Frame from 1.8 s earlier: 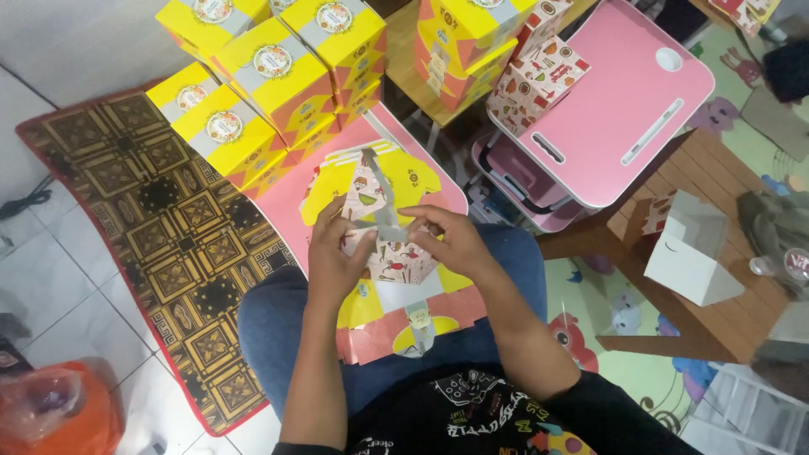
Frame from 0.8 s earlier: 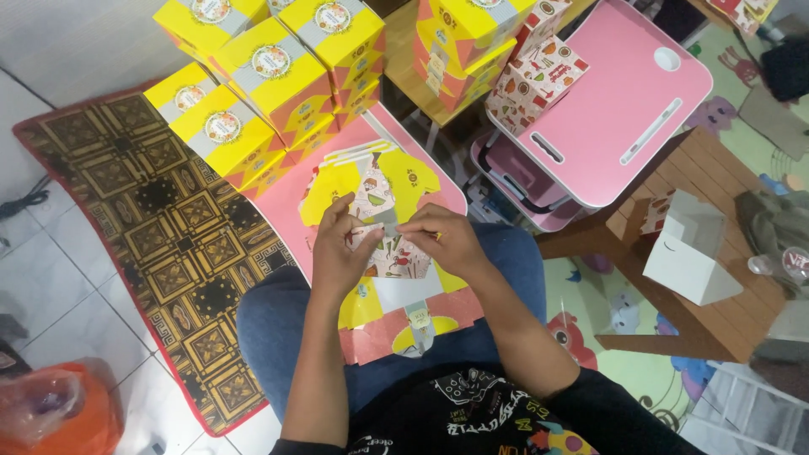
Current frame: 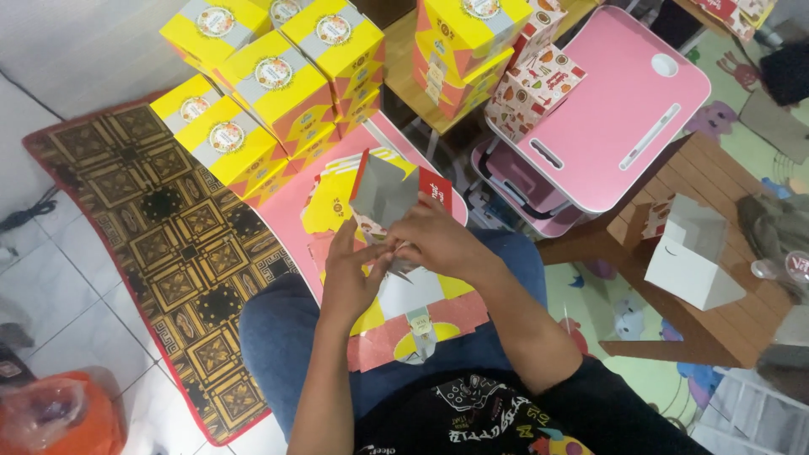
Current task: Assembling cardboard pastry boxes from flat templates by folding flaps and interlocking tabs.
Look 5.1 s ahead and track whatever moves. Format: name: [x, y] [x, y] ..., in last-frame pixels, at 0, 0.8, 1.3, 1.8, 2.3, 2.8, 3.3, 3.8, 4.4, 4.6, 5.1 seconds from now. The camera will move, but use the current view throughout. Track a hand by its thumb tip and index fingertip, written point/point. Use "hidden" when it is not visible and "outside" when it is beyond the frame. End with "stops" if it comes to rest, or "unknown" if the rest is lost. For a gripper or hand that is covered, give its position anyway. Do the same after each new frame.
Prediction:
red and white food-print pastry box: [393, 212] [391, 219] [368, 211] [376, 217] [376, 227] [368, 234] [368, 249] [376, 259] stops
left hand: [387, 254]/[389, 250] [382, 261]/[387, 256] [375, 245]/[376, 245] [379, 256]/[383, 256] [361, 257]/[376, 278] [372, 263]/[373, 263] [369, 265]/[366, 252] [358, 268]/[358, 256] [369, 270]/[378, 270] [363, 267]/[368, 258] [373, 271]/[382, 270]
right hand: [402, 253]/[391, 247] [400, 260]/[403, 262] [394, 229]/[391, 229] [388, 262]/[397, 230] [393, 267]/[403, 232] [395, 280]/[395, 237] [401, 289]/[389, 253] [399, 288]/[382, 284] [405, 281]/[388, 272] [409, 287]/[388, 283] [414, 282]/[393, 277]

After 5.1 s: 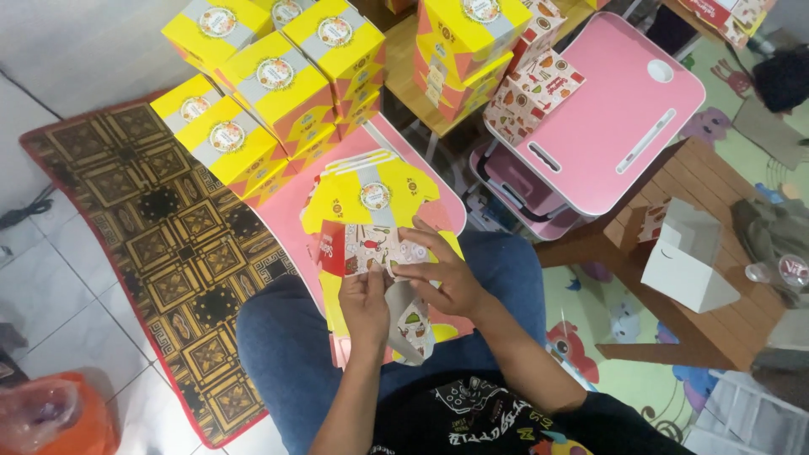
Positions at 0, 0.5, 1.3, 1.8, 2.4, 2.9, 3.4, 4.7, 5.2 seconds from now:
red and white food-print pastry box: [375, 260] [385, 265] [387, 264] [373, 258] [377, 250] [377, 243] [377, 248] [373, 257] [375, 259]
left hand: [373, 271]/[382, 269] [375, 274]/[372, 257] [392, 273]/[402, 277] [384, 271]/[391, 272] [337, 308]/[306, 258] [350, 291]/[317, 255] [349, 283]/[313, 253] [340, 267]/[332, 256] [336, 269]/[335, 259]
right hand: [414, 281]/[394, 276] [420, 280]/[396, 276] [408, 281]/[416, 263] [400, 279]/[398, 236] [425, 246]/[421, 237] [434, 252]/[427, 232] [409, 272]/[415, 227] [401, 261]/[408, 230] [400, 264]/[410, 235]

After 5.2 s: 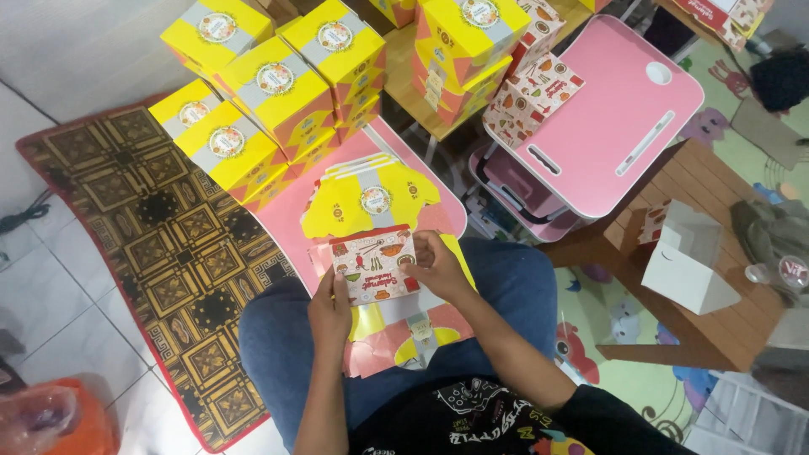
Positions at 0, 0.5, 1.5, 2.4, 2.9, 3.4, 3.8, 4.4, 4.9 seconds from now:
red and white food-print pastry box: [375, 265] [375, 268] [377, 265] [382, 258] [386, 257] [389, 252] [395, 250] [388, 263] [392, 277]
left hand: [337, 275]/[336, 265] [339, 278]/[331, 264] [343, 274]/[335, 261] [367, 272]/[330, 247] [370, 265]/[334, 247] [377, 259]/[339, 232] [361, 269]/[338, 230] [338, 270]/[330, 233] [349, 263]/[356, 251]
right hand: [400, 270]/[410, 240] [400, 271]/[409, 243] [409, 255]/[411, 236] [421, 249]/[421, 235] [421, 251]/[416, 220] [432, 241]/[423, 217] [440, 237]/[429, 213] [429, 248]/[419, 226] [423, 251]/[414, 238]

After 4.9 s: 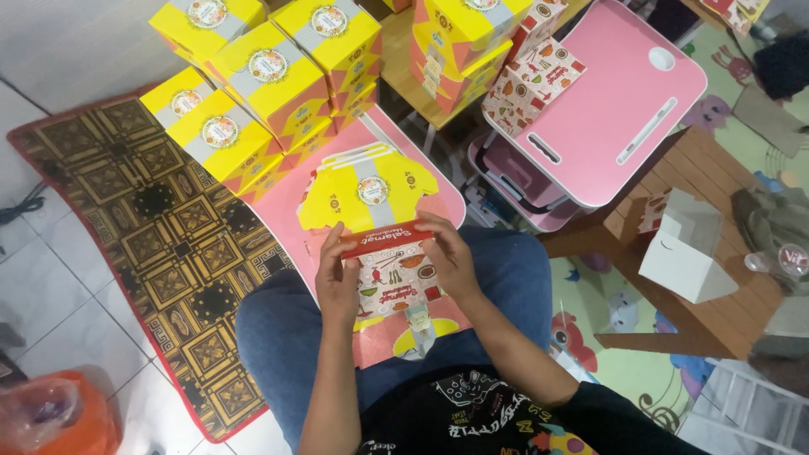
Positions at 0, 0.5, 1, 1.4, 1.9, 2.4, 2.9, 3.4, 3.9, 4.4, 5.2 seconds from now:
red and white food-print pastry box: [391, 268] [384, 266] [368, 243] [392, 227] [514, 134] [575, 74] [569, 63] stops
left hand: [347, 254]/[354, 242] [329, 250]/[343, 255] [315, 264]/[325, 258] [341, 245]/[347, 244] [392, 244]/[376, 221] [395, 246]/[375, 224] [395, 246]/[374, 223] [394, 247]/[374, 223] [393, 247]/[374, 223] [378, 249]/[366, 226] [365, 280]/[322, 257]
right hand: [422, 242]/[413, 228] [417, 247]/[421, 213] [384, 275]/[408, 225] [399, 263]/[432, 217] [531, 161]/[547, 155] [591, 92]/[598, 103] [574, 82]/[589, 93] [574, 81]/[583, 86] [473, 161]/[488, 143] [388, 231]/[380, 210] [390, 233]/[384, 210]

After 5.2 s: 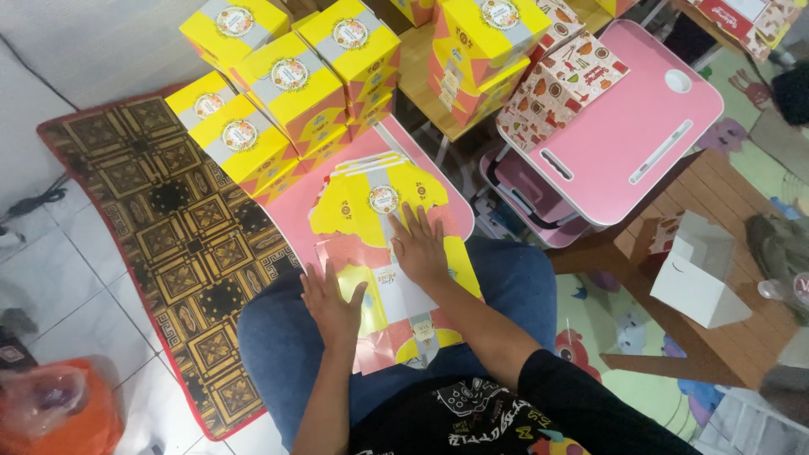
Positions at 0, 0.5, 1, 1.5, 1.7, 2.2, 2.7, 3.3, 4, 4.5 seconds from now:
yellow and pink box template: [397, 268] [397, 268] [399, 267] [398, 267] [397, 259] [399, 247] [406, 208] [381, 225] [368, 241] [360, 244]
left hand: [368, 284]/[327, 260] [365, 282]/[347, 257] [360, 283]/[352, 263] [343, 284]/[328, 268] [360, 285]/[351, 268] [378, 289]/[369, 266] [422, 296]/[401, 257] [379, 301]/[379, 308] [355, 294]/[369, 270] [372, 281]/[352, 249]
right hand: [394, 239]/[389, 215] [395, 238]/[388, 220] [427, 257]/[440, 232] [452, 249]/[469, 223] [451, 240]/[460, 233] [463, 218]/[456, 228] [415, 250]/[414, 250] [371, 289]/[377, 278] [394, 284]/[379, 277] [407, 258]/[406, 244]

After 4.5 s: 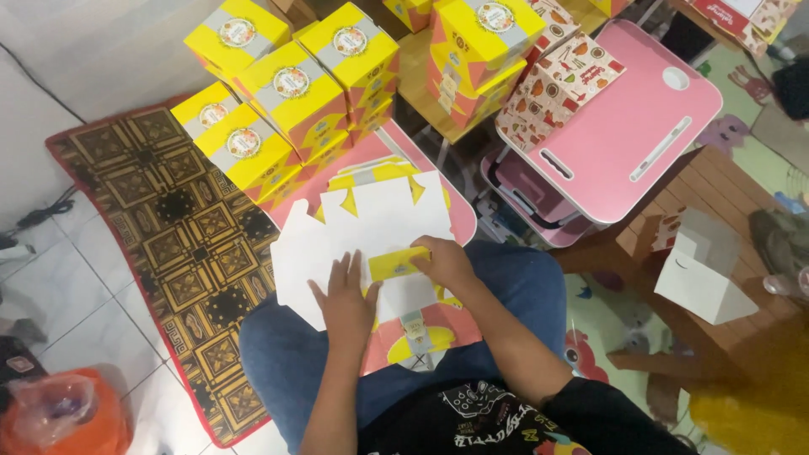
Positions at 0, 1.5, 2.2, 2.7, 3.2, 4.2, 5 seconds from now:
left hand: [378, 284]/[358, 253] [438, 291]/[412, 258] [388, 242]/[393, 224] [412, 231]/[404, 211] [415, 234]/[408, 214] [424, 240]/[413, 213] [425, 238]/[415, 212]
right hand: [413, 261]/[411, 247] [388, 229]/[383, 216] [395, 250]/[387, 240] [435, 222]/[427, 205] [441, 181]/[455, 162] [429, 236]/[415, 209] [453, 304]/[433, 265]

